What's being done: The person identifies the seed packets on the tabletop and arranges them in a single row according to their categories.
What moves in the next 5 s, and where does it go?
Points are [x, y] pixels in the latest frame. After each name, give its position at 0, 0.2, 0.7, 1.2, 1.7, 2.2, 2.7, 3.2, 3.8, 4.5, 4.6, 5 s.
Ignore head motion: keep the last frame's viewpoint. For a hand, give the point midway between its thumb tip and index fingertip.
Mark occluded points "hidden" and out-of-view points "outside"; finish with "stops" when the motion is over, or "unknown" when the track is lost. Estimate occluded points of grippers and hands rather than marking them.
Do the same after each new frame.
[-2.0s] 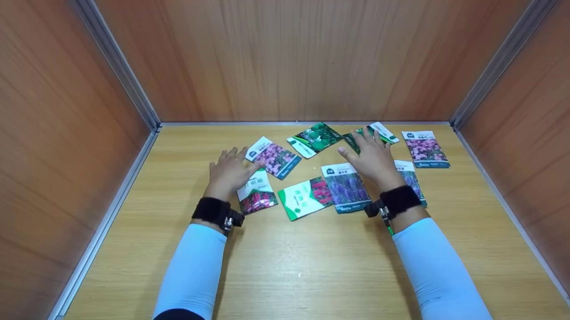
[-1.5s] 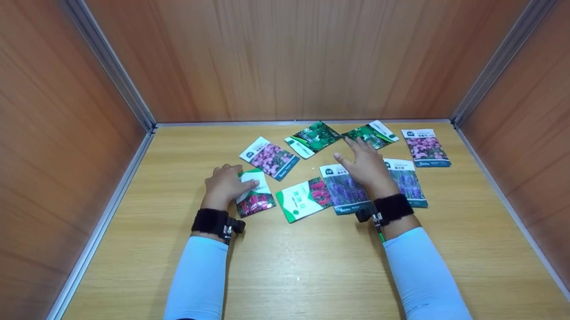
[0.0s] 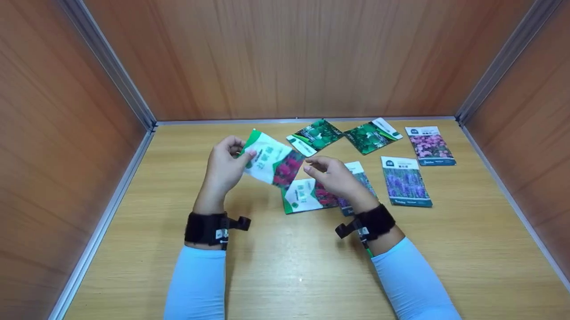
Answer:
white and green seed packet with red flowers: [272, 160] [281, 150] [300, 149] [311, 162] [304, 152] [305, 152] [303, 152] [281, 150] [225, 167] [207, 179] stops
left hand: [248, 149] [253, 146] [273, 153] [289, 159] [286, 158] [283, 156] [283, 156] [259, 152] [206, 167] [184, 184] [187, 180] [208, 179]
right hand: [300, 164] [304, 159] [312, 153] [320, 152] [312, 161] [314, 161] [314, 161] [315, 164] [324, 186] stops

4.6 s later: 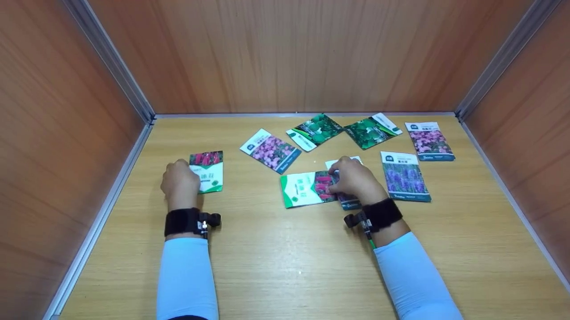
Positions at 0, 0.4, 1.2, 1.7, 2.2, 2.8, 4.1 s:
white and green seed packet with red flowers: [308, 189] [308, 189] [308, 189] [307, 188] [301, 189] [264, 191] [258, 192]
pink flower seed packet: [271, 151] [271, 151] [271, 151] [271, 151] [271, 151] [271, 151] [297, 162]
lavender seed packet: [349, 183] [349, 183] [349, 183] [349, 183] [351, 180] [359, 171] [360, 170]
left hand: [186, 173] [207, 172] [214, 165] [291, 182] [289, 199] [258, 202] [249, 200]
right hand: [324, 183] [324, 184] [324, 183] [321, 183] [321, 177] [329, 172] [299, 180]

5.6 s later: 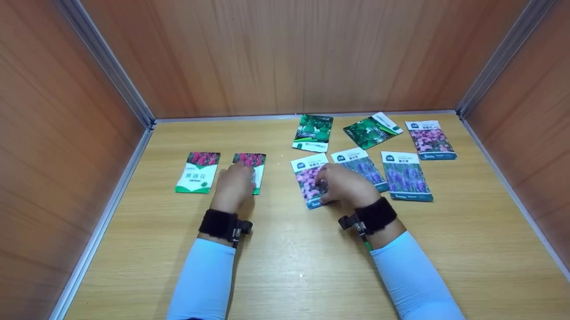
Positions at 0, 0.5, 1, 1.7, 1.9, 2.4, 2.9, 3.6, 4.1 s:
white and green seed packet with red flowers: [247, 173] [239, 172] [234, 172] stops
pink flower seed packet: [313, 180] [313, 181] [313, 181] [313, 181] [313, 181] [313, 181] [313, 181] [311, 180] [301, 180]
left hand: [248, 185] [243, 186] [238, 183] [236, 183] [237, 180] [258, 180] [275, 190] [277, 193] [289, 191]

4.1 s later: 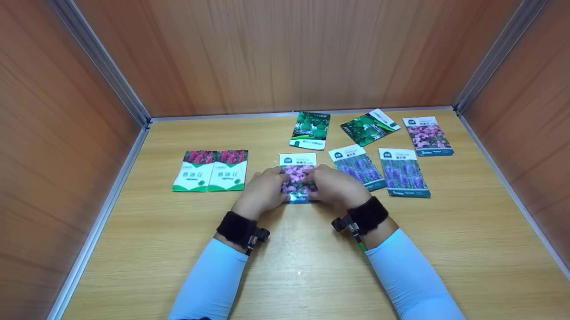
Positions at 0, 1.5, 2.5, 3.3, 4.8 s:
pink flower seed packet: [298, 178] [271, 172] [265, 170] stops
left hand: [286, 188] [268, 185] [260, 185] stops
right hand: [301, 190] [341, 171] [342, 172] [347, 172] [435, 150]

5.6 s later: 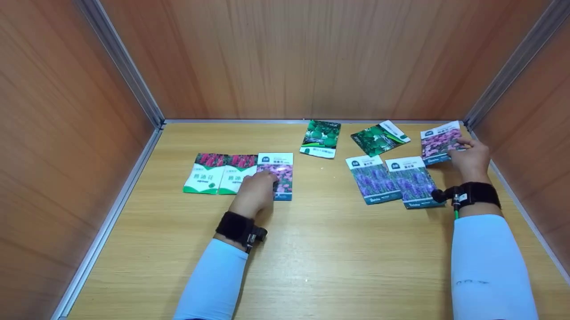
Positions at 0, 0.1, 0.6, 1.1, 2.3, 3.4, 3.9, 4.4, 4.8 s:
pink flower seed packet: [442, 143] [445, 140] [408, 135] [332, 163] [312, 178] stops
lavender seed packet: [374, 180] [374, 180] [374, 180] [374, 180] [374, 180] [374, 180] [371, 178] [369, 179] [358, 180]
left hand: [268, 190] [269, 191] [269, 190] [268, 191] [278, 192] [293, 196] [293, 198] [292, 198] [301, 197]
right hand: [451, 145] [452, 143] [413, 140] [340, 166] [316, 185] [315, 185] [346, 174] [365, 182] [348, 183]

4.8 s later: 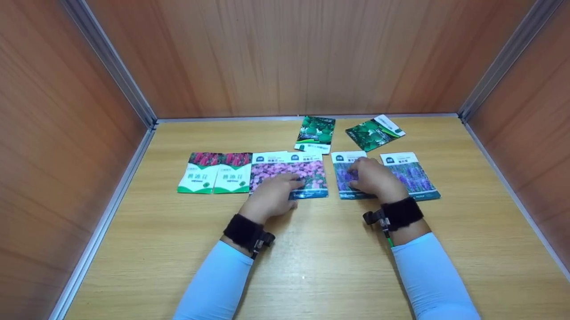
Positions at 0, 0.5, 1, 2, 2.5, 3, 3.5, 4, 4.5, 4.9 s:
lavender seed packet: [411, 176] [411, 176] [411, 176] [411, 176] [409, 176] [398, 177] [389, 179] [382, 179] stops
right hand: [343, 178] [337, 182] [334, 185] [343, 176] [386, 166] unknown

